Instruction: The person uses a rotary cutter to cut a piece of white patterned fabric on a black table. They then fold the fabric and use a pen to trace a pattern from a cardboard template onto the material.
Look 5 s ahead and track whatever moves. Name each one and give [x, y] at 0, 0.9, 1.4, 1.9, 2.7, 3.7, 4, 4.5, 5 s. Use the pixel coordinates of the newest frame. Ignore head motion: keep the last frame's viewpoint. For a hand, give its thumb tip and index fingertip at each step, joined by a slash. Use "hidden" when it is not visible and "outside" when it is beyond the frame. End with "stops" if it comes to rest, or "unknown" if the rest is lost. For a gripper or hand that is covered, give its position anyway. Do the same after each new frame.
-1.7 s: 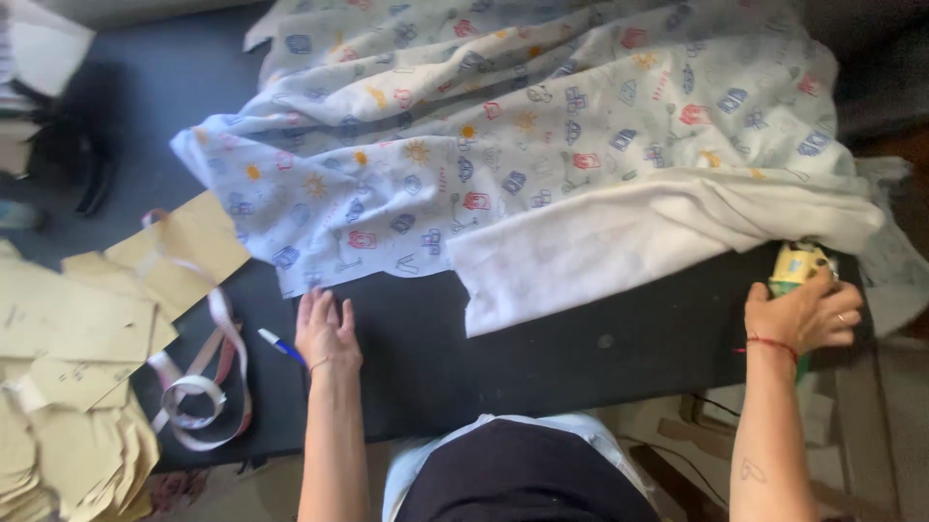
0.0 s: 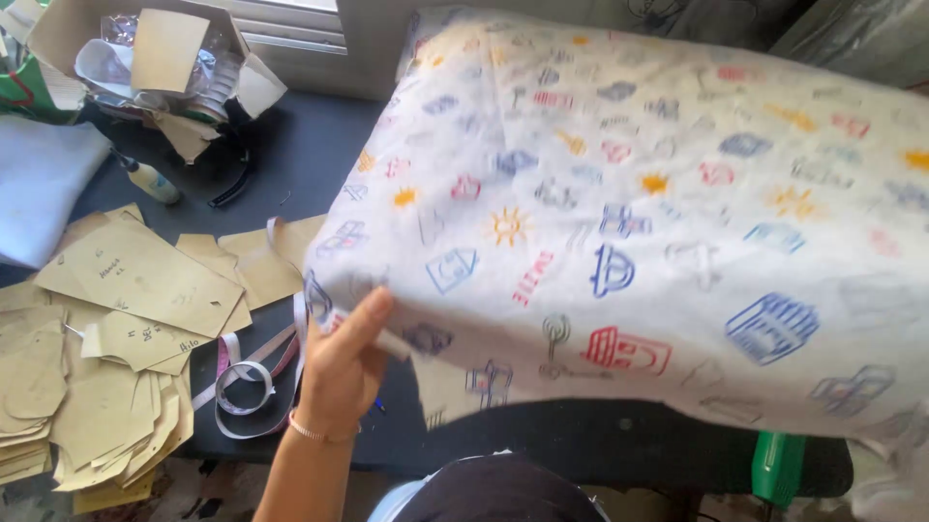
white patterned fabric: [624, 232] [563, 262] [562, 232] [566, 241] [584, 238] [569, 247] [565, 242] [564, 230] [554, 222]
left hand: [388, 297]/[385, 250] [359, 339]/[376, 310] [416, 216]/[405, 227] [397, 201]/[391, 215] [411, 354]/[397, 308] [375, 297]/[374, 308] [372, 273]/[371, 290] [396, 256]/[389, 247] [452, 263]/[461, 259]

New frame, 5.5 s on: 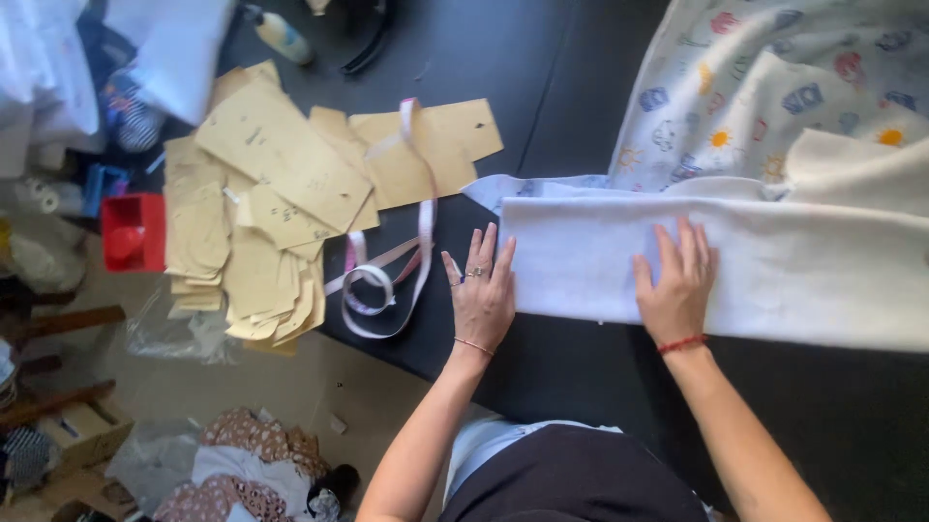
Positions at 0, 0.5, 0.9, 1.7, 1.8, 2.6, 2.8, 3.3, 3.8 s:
white patterned fabric: [740, 196] [786, 223] [786, 223] [786, 223] [786, 223] [786, 223] [786, 223] [875, 216] [890, 235]
blue pen with white cap: [457, 270] [455, 307] [542, 327] [584, 333] [588, 332] [740, 306] [698, 305] [895, 238] outside
cardboard template marked DEL x1: [290, 220] [290, 220] [299, 204] [310, 195] [313, 191] [620, 258] [609, 266] [561, 158] [553, 137]
left hand: [512, 271]/[512, 239] [328, 229]/[291, 227] [309, 221]/[284, 233] [337, 207]/[301, 220] [333, 207]/[307, 216] [558, 304]/[560, 315] [560, 300]/[561, 313] [484, 190]/[486, 204] [531, 221]/[520, 211]
right hand: [631, 258]/[648, 228] [481, 334]/[497, 330] [515, 352]/[529, 347] [544, 349]/[557, 351] [547, 347]/[560, 350] [662, 300]/[685, 291] [661, 313]/[687, 306] [876, 255]/[873, 240] outside

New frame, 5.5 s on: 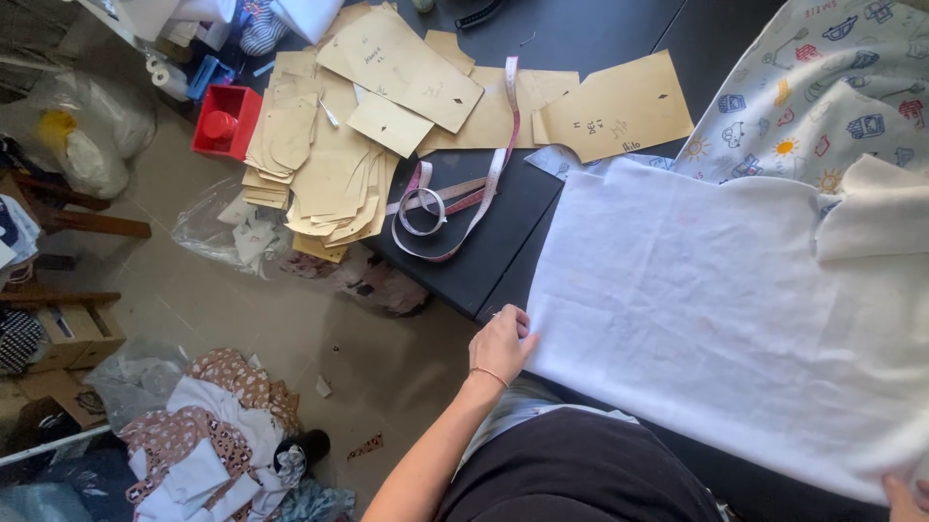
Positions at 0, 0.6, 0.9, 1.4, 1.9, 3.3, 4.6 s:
white patterned fabric: [762, 268] [818, 281] [810, 283] [794, 282] [835, 307] [850, 238] [833, 203]
left hand: [535, 338]/[525, 326] [531, 334]/[526, 333] [530, 333]/[522, 326] [536, 325]/[532, 340] [532, 345]/[518, 327] [581, 204]/[575, 213] [582, 146]/[576, 122]
right hand: [888, 473]/[916, 482] [903, 480]/[913, 492] [917, 492]/[924, 500] outside outside outside [921, 260]/[912, 254]

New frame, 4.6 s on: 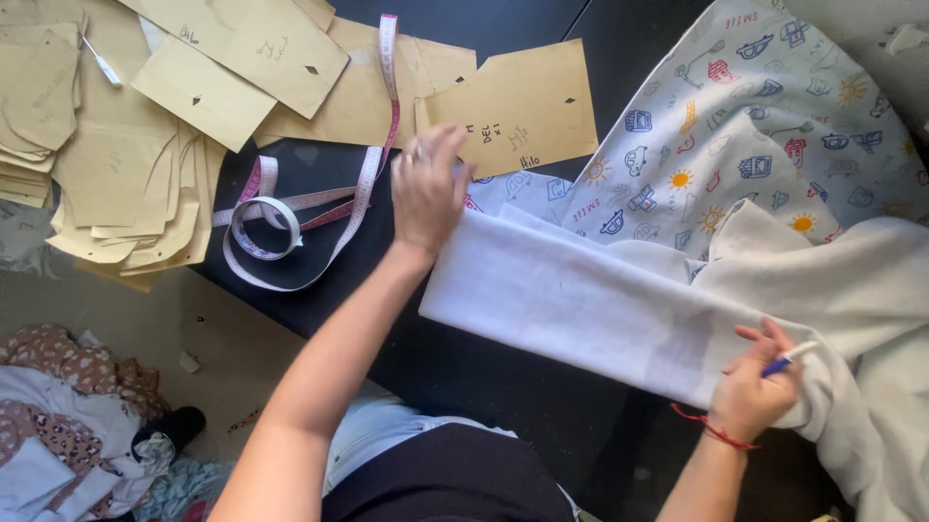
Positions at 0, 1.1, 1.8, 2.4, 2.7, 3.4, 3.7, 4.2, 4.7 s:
white patterned fabric: [711, 254] [724, 277] [724, 277] [724, 277] [739, 288] [681, 361] [687, 377] [675, 377] [655, 377]
blue pen with white cap: [781, 362] [633, 321] [623, 316] [680, 314] [803, 309] outside [744, 476] [786, 519] outside
cardboard template marked DEL x1: [515, 113] [550, 296] [548, 294] [606, 252] [636, 186] stops
left hand: [469, 164]/[462, 136] [482, 259]/[483, 233] [525, 294]/[534, 295] [501, 273]/[505, 243] [476, 216]/[476, 207] [414, 443]/[408, 441] [421, 413]/[403, 402] [391, 433]/[389, 432] [381, 444]/[376, 447]
right hand: [774, 336]/[767, 322] [600, 316]/[619, 316] [589, 313]/[608, 312] [650, 295]/[659, 305] [794, 334]/[801, 307] outside/[733, 521] [713, 470]/[747, 477] [759, 497]/[766, 515] [741, 514]/outside

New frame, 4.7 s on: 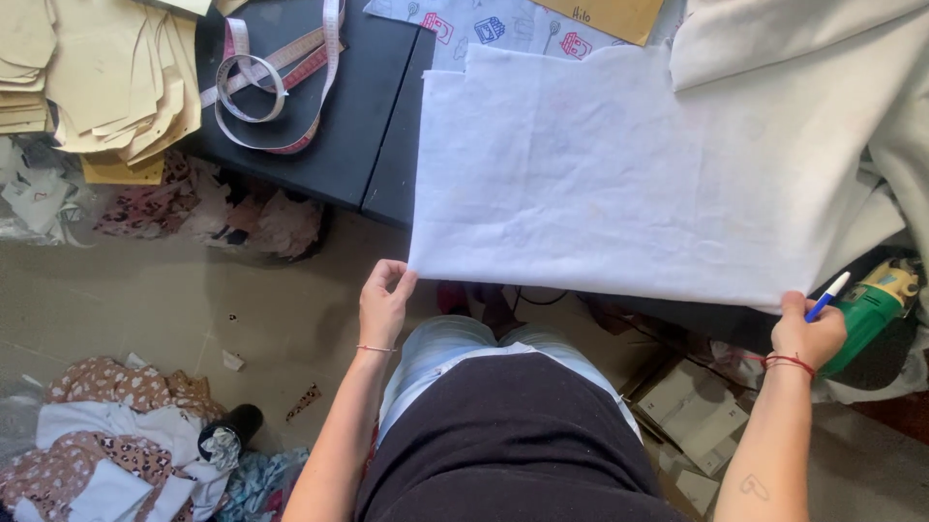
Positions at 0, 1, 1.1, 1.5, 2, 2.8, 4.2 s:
white patterned fabric: [668, 160] [712, 117] [723, 96] [723, 51] [695, 30] [676, 47] [676, 47]
blue pen with white cap: [823, 300] [901, 281] [915, 225] [904, 118] [715, 10] [608, 140] [617, 129]
cardboard template marked DEL x1: [602, 15] [602, 15] [602, 15] [602, 15] [602, 15] [535, 151] [543, 145]
left hand: [413, 272]/[410, 277] [418, 180]/[431, 170] [409, 112]/[424, 109] [431, 41]/[433, 41] [581, 136]/[589, 88] [422, 79]/[423, 79] [533, 151]/[533, 90]
right hand: [794, 294]/[801, 306] [880, 241]/[876, 236] [897, 181]/[890, 182] [846, 109]/[857, 119] [688, 16]/[685, 13] [586, 145]/[593, 153] [586, 133]/[609, 129]

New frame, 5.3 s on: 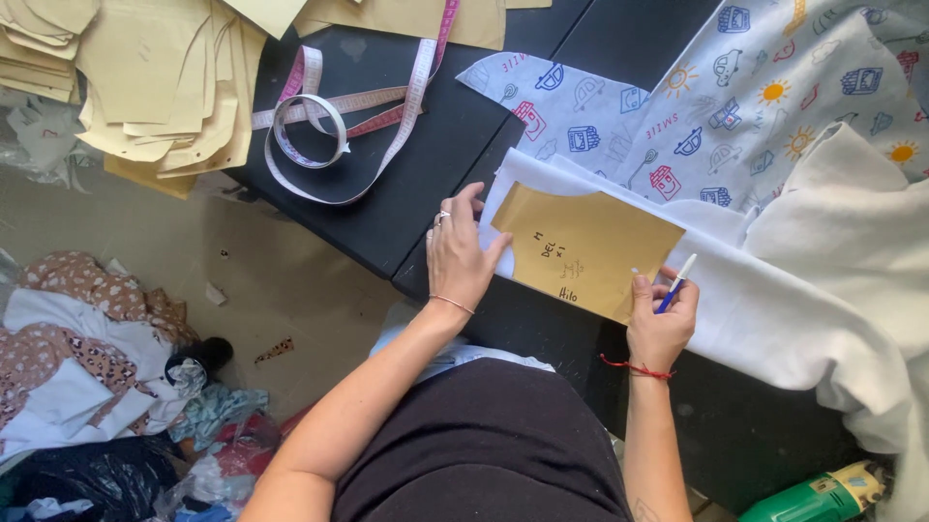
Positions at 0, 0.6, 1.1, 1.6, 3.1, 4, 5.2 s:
blue pen with white cap: [674, 287] [674, 287] [677, 286] [672, 284] [594, 193] [666, 207] [644, 320]
left hand: [506, 241]/[479, 185] [500, 238]/[509, 207] [558, 247]/[570, 225] [571, 287]/[584, 230] [569, 284]/[576, 232] [565, 286]/[585, 224] [529, 224]/[549, 227]
right hand: [640, 276]/[664, 272] [640, 275]/[664, 271] [642, 276]/[665, 270] [644, 276]/[665, 271] [556, 185]/[555, 180] [635, 191]/[633, 190] [624, 290]/[616, 276]

